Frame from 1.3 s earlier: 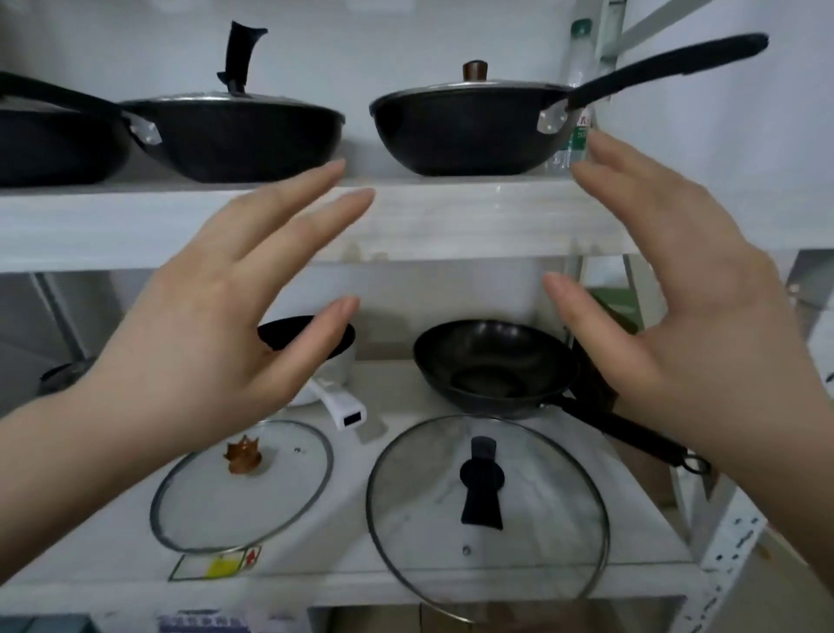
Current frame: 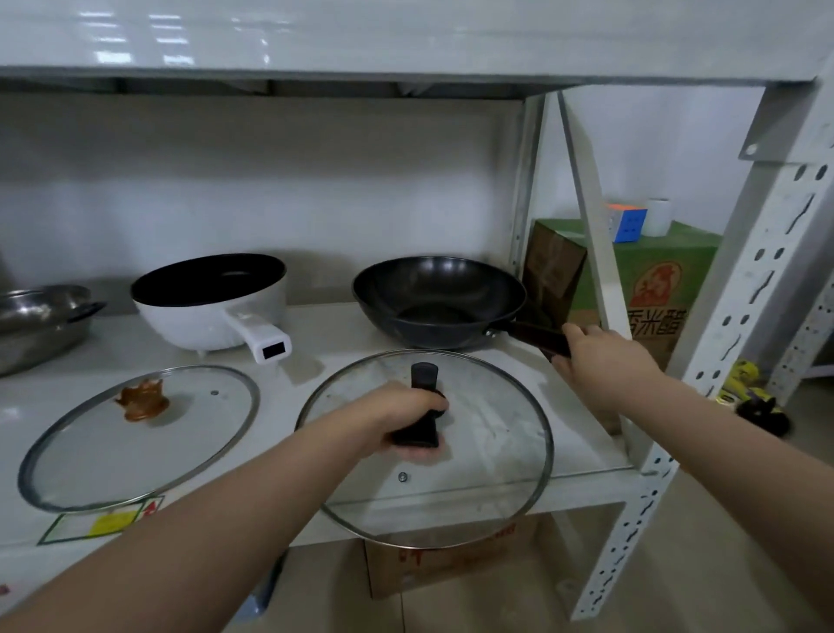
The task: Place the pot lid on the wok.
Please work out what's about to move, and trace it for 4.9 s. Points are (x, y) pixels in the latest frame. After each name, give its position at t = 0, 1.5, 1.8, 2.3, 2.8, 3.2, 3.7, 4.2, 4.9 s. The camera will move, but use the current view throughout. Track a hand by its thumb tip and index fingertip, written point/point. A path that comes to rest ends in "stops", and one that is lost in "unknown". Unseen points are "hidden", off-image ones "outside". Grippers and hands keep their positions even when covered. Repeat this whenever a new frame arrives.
large glass lid with black handle: (425, 446) (444, 268) (449, 278) (446, 290) stops
left hand: (446, 404)/(432, 412) (437, 225)/(440, 228) (445, 240)/(446, 242) (441, 257)/(444, 255) (444, 260)/(447, 256) (442, 257)/(446, 255) (443, 254)/(446, 253) (447, 254)/(442, 256) (437, 253)/(434, 259)
right hand: (555, 353)/(569, 340) (556, 345)/(545, 317) (551, 348)/(549, 332) (548, 348)/(542, 318) stops

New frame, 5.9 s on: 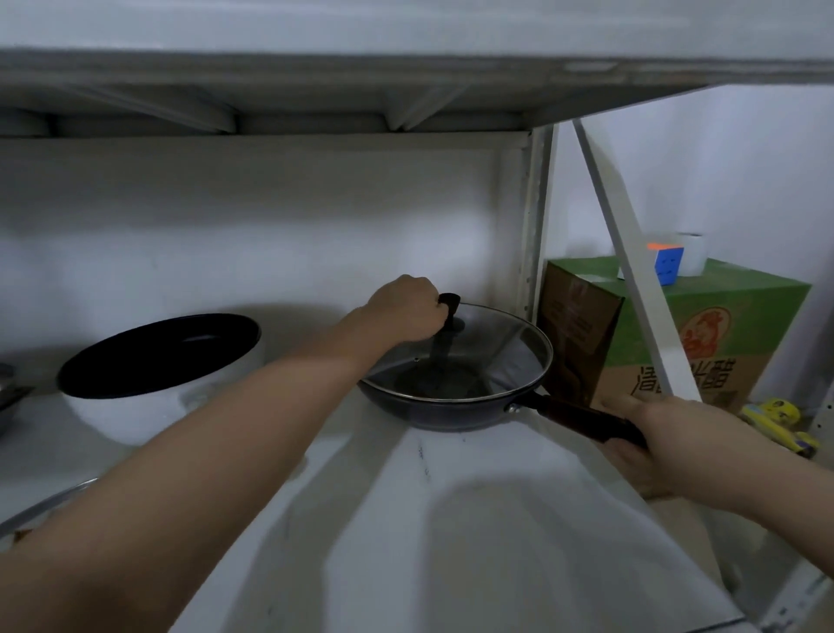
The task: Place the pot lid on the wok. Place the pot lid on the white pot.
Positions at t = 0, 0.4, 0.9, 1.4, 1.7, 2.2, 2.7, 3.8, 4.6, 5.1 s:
glass lid with crown knob: (33, 514) (33, 514) (33, 514) (33, 514) (33, 514) (33, 514) outside (107, 328) (158, 351) (161, 352)
left hand: (438, 303)/(422, 322) (317, 429)/(318, 370) outside outside outside (12, 546)/(38, 458) (56, 562)/(59, 533) (138, 291)/(148, 271) (169, 319)/(179, 306) (163, 323)/(168, 298)
right hand: (594, 431)/(585, 403) (536, 425)/(519, 342) (363, 611)/(335, 437) outside/(32, 464) outside/(34, 408) (123, 478)/(146, 399) (194, 449)/(203, 404) (188, 443)/(193, 393) stops

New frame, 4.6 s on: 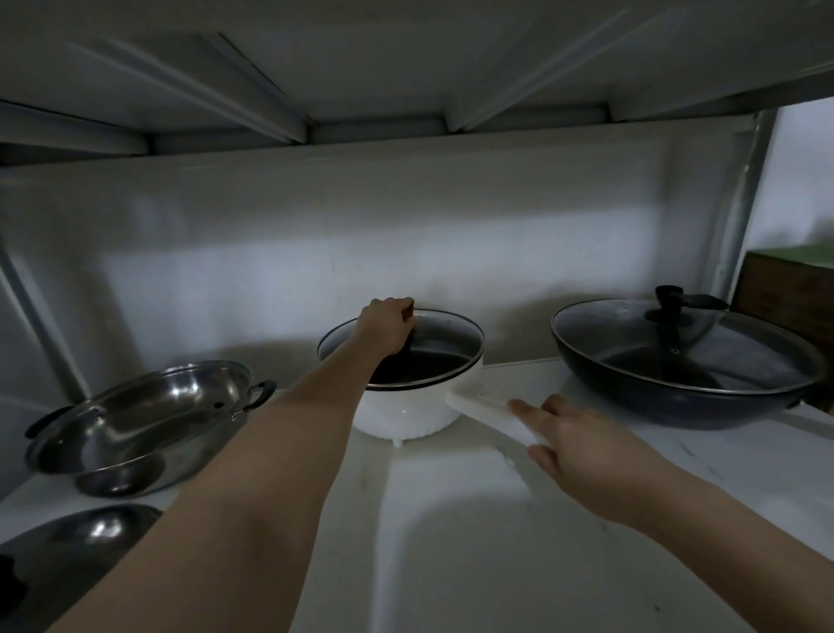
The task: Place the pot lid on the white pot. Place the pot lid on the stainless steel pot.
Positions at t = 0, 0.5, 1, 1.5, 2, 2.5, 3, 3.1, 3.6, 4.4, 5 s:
stainless steel lid with black knob: (59, 561) (59, 561) (59, 561) (59, 561) (59, 561) (95, 614) (116, 618) (109, 619) (95, 432) (198, 403) (215, 399)
left hand: (410, 315)/(406, 303) (409, 318)/(398, 295) (335, 328)/(325, 289) outside outside outside (8, 579)/(49, 521) outside/(43, 519) outside (126, 371)/(139, 353) (142, 370)/(154, 366)
right hand: (517, 432)/(498, 383) (519, 430)/(498, 381) (505, 433)/(498, 376) (281, 517)/(274, 434) (25, 600)/(44, 482) (198, 455)/(233, 415) (257, 399)/(255, 400) (269, 404)/(259, 393) (258, 404)/(243, 402) (263, 411)/(257, 394) (263, 411)/(260, 393)

